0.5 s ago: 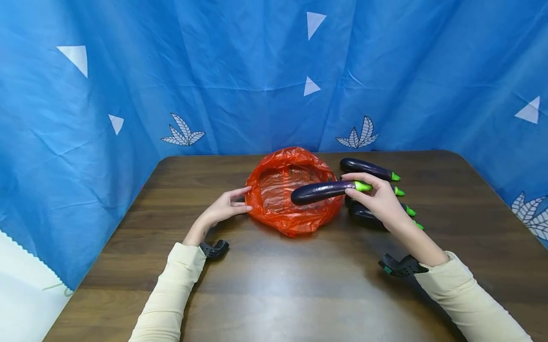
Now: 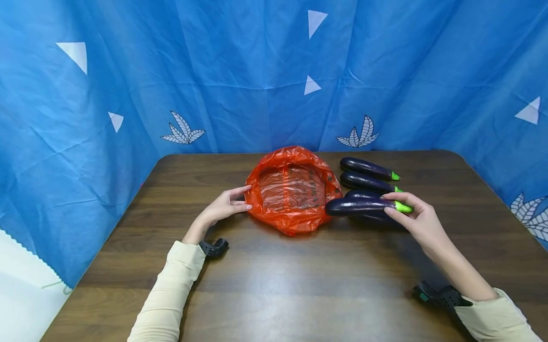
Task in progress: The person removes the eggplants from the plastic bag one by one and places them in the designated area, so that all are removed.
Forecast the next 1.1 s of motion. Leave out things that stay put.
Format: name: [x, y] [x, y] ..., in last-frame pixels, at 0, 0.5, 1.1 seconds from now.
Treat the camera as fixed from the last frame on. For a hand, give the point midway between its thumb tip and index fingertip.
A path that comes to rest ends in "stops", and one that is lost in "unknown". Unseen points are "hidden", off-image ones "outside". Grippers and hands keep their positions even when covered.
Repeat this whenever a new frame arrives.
purple eggplant with green stem: [366, 206] [392, 226] [394, 235]
right hand: [387, 204] [416, 227] [417, 237]

